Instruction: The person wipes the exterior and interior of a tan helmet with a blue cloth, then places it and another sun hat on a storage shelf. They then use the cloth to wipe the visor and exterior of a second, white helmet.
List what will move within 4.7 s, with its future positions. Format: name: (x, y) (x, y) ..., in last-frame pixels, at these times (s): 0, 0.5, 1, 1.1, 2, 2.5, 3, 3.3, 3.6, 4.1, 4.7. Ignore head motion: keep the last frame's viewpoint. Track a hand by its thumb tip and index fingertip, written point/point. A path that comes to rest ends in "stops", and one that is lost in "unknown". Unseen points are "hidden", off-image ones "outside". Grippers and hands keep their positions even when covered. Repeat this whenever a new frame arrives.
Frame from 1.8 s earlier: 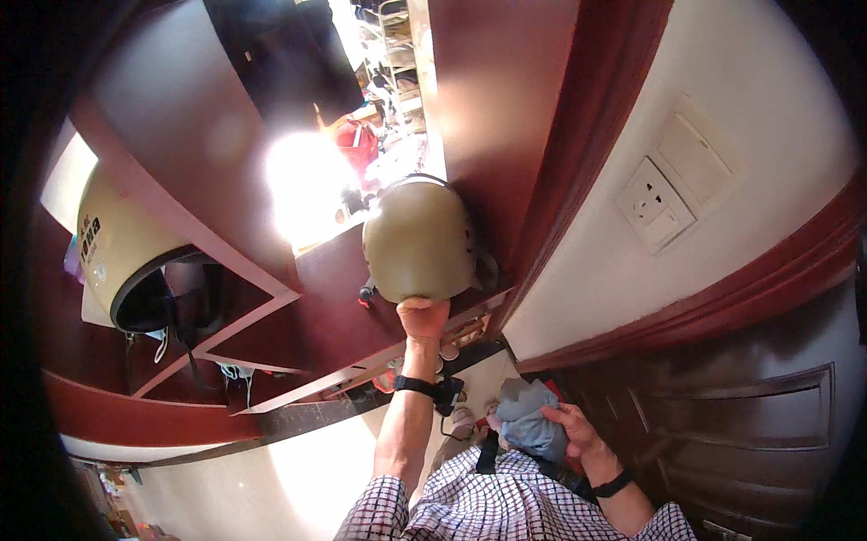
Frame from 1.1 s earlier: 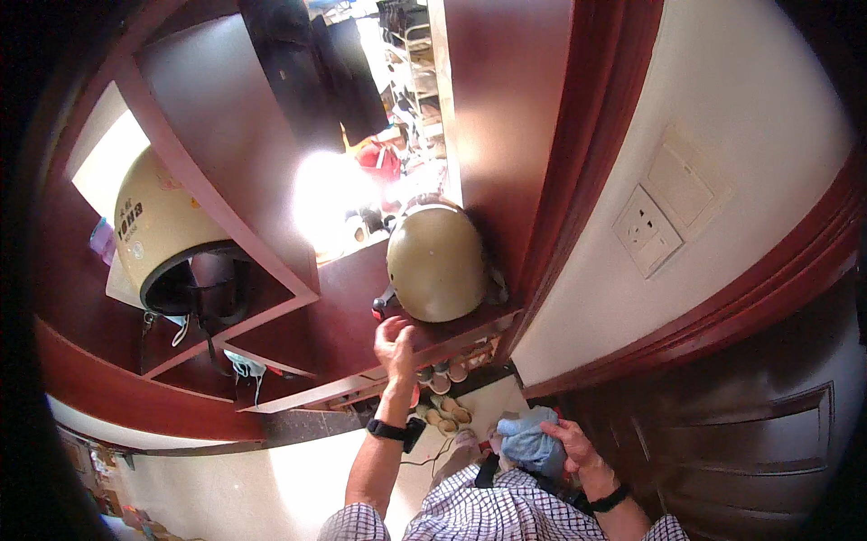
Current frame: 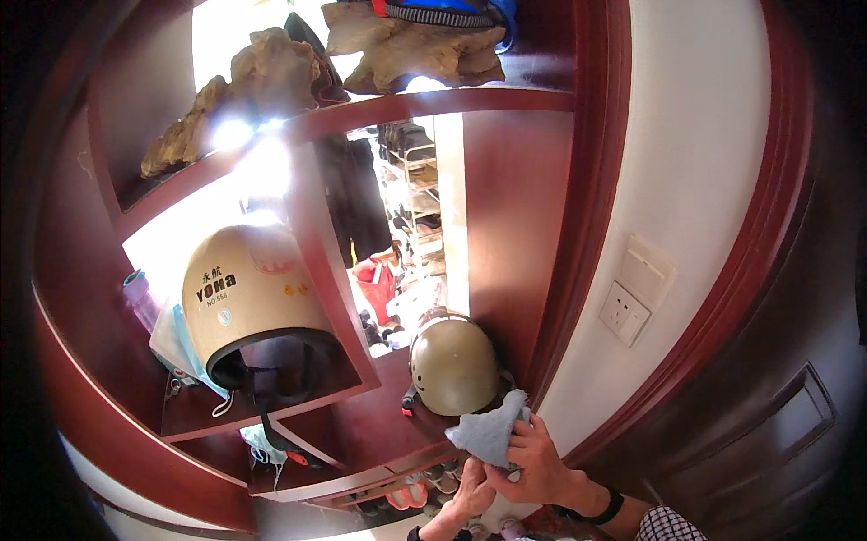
blue cloth: (489, 431) (486, 397) (517, 343) (525, 329) (497, 343) (521, 163) (476, 154) (483, 160) (515, 169) (384, 176) (530, 329)
left hand: (502, 467)/(503, 445) (513, 427)/(513, 405) (525, 373)/(526, 354) (530, 359)/(531, 340) (465, 351)/(482, 330) (542, 161)/(529, 157) (463, 115)/(464, 121) (461, 115)/(474, 113) (493, 129)/(509, 123) (329, 137)/(346, 119) (530, 324)/(526, 315)
right hand: (494, 474)/(488, 456) (492, 471)/(491, 443) (542, 402)/(547, 368) (556, 396)/(560, 360) (531, 362)/(523, 342) (562, 442)/(559, 426) (564, 451)/(562, 445) (559, 460)/(556, 453) (547, 469)/(542, 462) (538, 479)/(533, 473) (535, 404)/(531, 353)

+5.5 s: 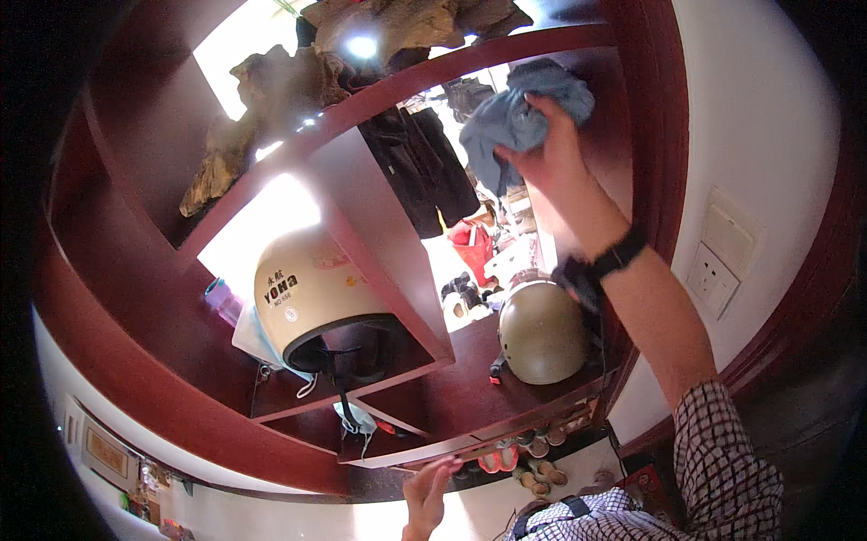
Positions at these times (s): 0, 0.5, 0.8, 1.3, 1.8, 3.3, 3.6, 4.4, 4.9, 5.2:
blue cloth: (519, 122) (423, 117) (404, 125) (455, 153) (410, 142) (384, 182) (530, 130) (406, 187) (478, 338) (457, 262)
left hand: (447, 470)/(453, 463) (448, 533)/(458, 527) (456, 532)/(463, 526) (461, 522)/(469, 515) outside/(462, 537) (487, 488)/(497, 483) (489, 487)/(499, 482) (479, 507)/(489, 504) (483, 501)/(495, 498) (469, 514)/(481, 511)
right hand: (534, 98)/(518, 92) (432, 75)/(415, 73) (395, 88)/(376, 91) (425, 157)/(426, 147) (360, 138)/(351, 136) (383, 238)/(349, 190) (551, 141)/(554, 90) (402, 225)/(397, 186) (464, 336)/(465, 321) (439, 254)/(427, 258)

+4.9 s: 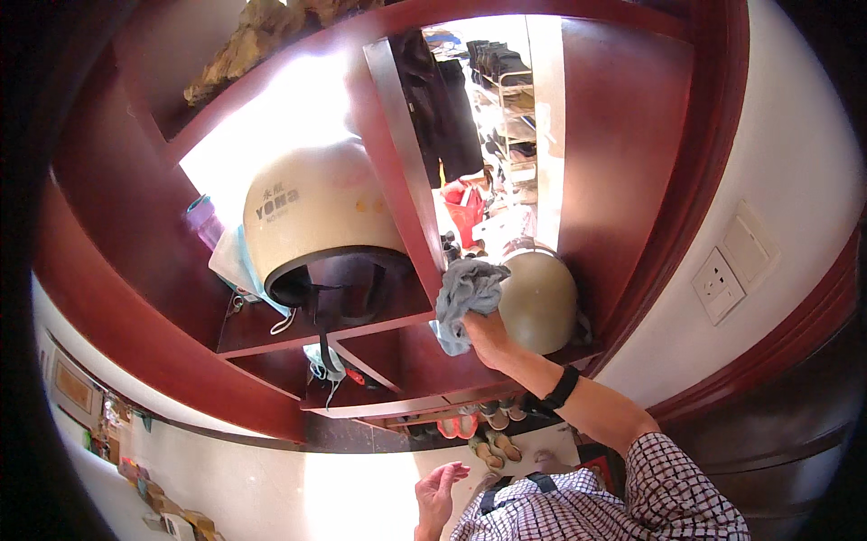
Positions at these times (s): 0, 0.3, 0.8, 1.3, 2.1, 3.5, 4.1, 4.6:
blue cloth: (469, 298) (458, 215) (446, 151) (446, 85) (463, 177) (416, 350) (437, 322) (388, 359)
left hand: (448, 470)/(459, 468) (430, 481)/(442, 479) (424, 494)/(434, 489) (425, 485)/(435, 482) (433, 479)/(445, 476) (417, 536)/(429, 534) outside (406, 525)/(418, 521)
right hand: (455, 293)/(457, 277) (442, 203)/(427, 205) (429, 133)/(413, 138) (422, 96)/(411, 99) (443, 254)/(435, 233) (397, 326)/(400, 328) (398, 302)/(400, 304) (365, 368)/(369, 368)

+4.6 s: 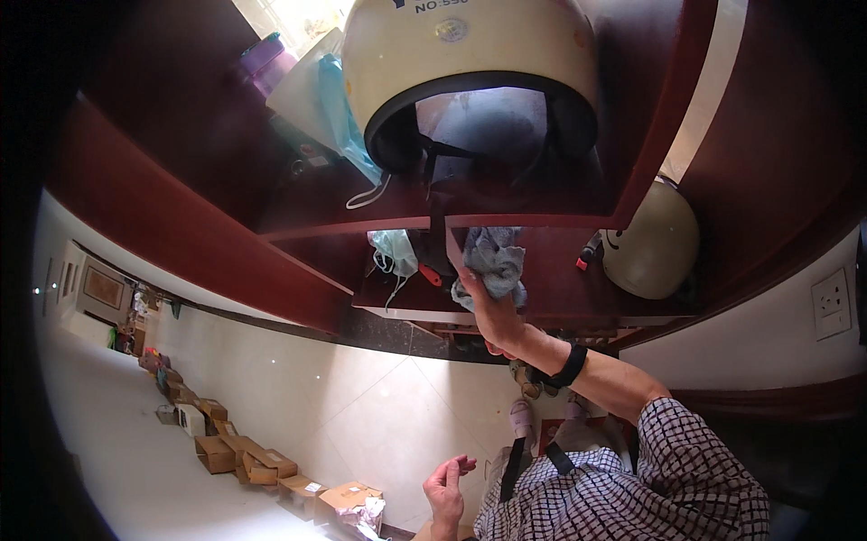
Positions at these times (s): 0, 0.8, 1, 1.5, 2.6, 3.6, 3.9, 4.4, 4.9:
blue cloth: (493, 265) hidden hidden hidden (497, 243) (628, 239) (684, 181) hidden hidden
left hand: (453, 464)/(465, 459) (460, 480)/(469, 475) (460, 479)/(470, 475) (468, 472)/(480, 468) unknown
right hand: (465, 272)/(462, 272) (510, 176)/(504, 175) (519, 168)/(513, 169) (498, 212)/(498, 214) (453, 249)/(448, 244) (610, 231)/(608, 219) (666, 131)/(665, 115) unknown

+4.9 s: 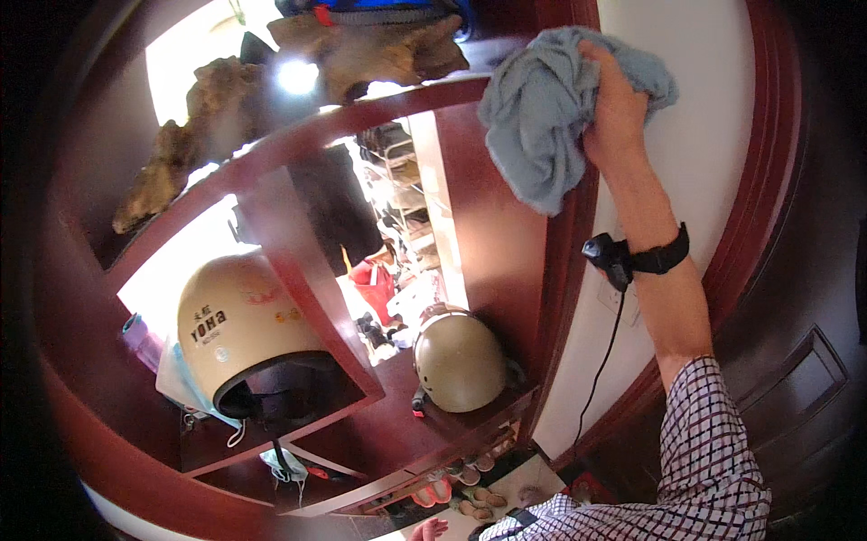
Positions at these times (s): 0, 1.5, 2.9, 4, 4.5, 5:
blue cloth: (555, 111) (552, 358) (536, 407) (507, 399) (515, 408) (516, 435)
left hand: (426, 524)/(433, 518) (446, 540)/(455, 537) (468, 530)/(475, 529) (522, 405)/(519, 398) (535, 411)/(530, 406) (528, 436)/(523, 433)
right hand: (582, 37)/(576, 31) (543, 349)/(545, 340) (529, 411)/(531, 407) (548, 470)/(550, 447) (546, 472)/(544, 460) (535, 484)/(531, 472)

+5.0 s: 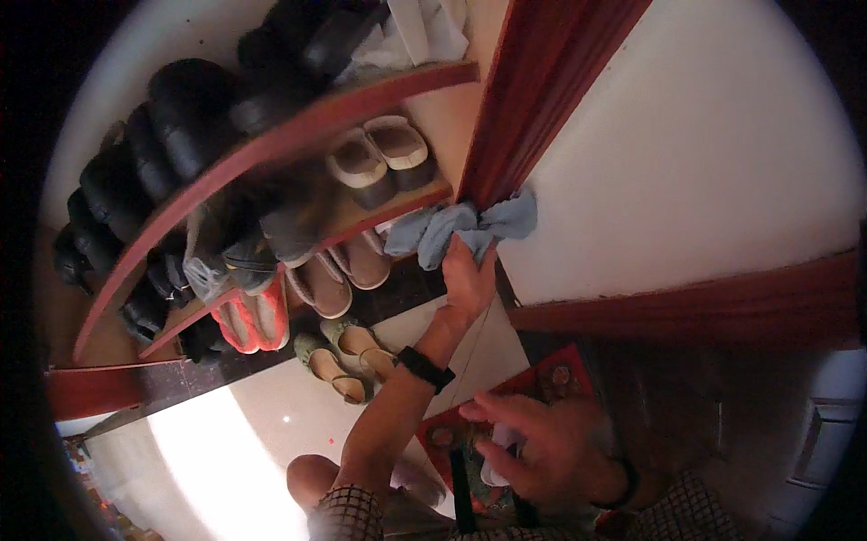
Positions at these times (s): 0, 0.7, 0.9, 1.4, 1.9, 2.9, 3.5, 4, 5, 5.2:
blue cloth: (458, 227) (469, 269) (486, 321) (443, 244) (447, 248) (446, 264) (440, 267) (460, 260) (439, 511) outside
left hand: (491, 243)/(478, 230) (490, 301)/(483, 289) (481, 333)/(480, 323) (461, 252)/(453, 240) (475, 257)/(458, 245) (464, 262)/(458, 262) (456, 259)/(449, 262) (471, 253)/(467, 253) (414, 533)/(424, 514) outside
right hand: (486, 446)/(481, 395) (488, 415)/(483, 381) (496, 410)/(493, 373) (479, 432)/(472, 406) (488, 417)/(479, 394) (482, 415)/(471, 390) (488, 417)/(479, 394) (477, 425)/(465, 402) (511, 493)/(505, 459) outside

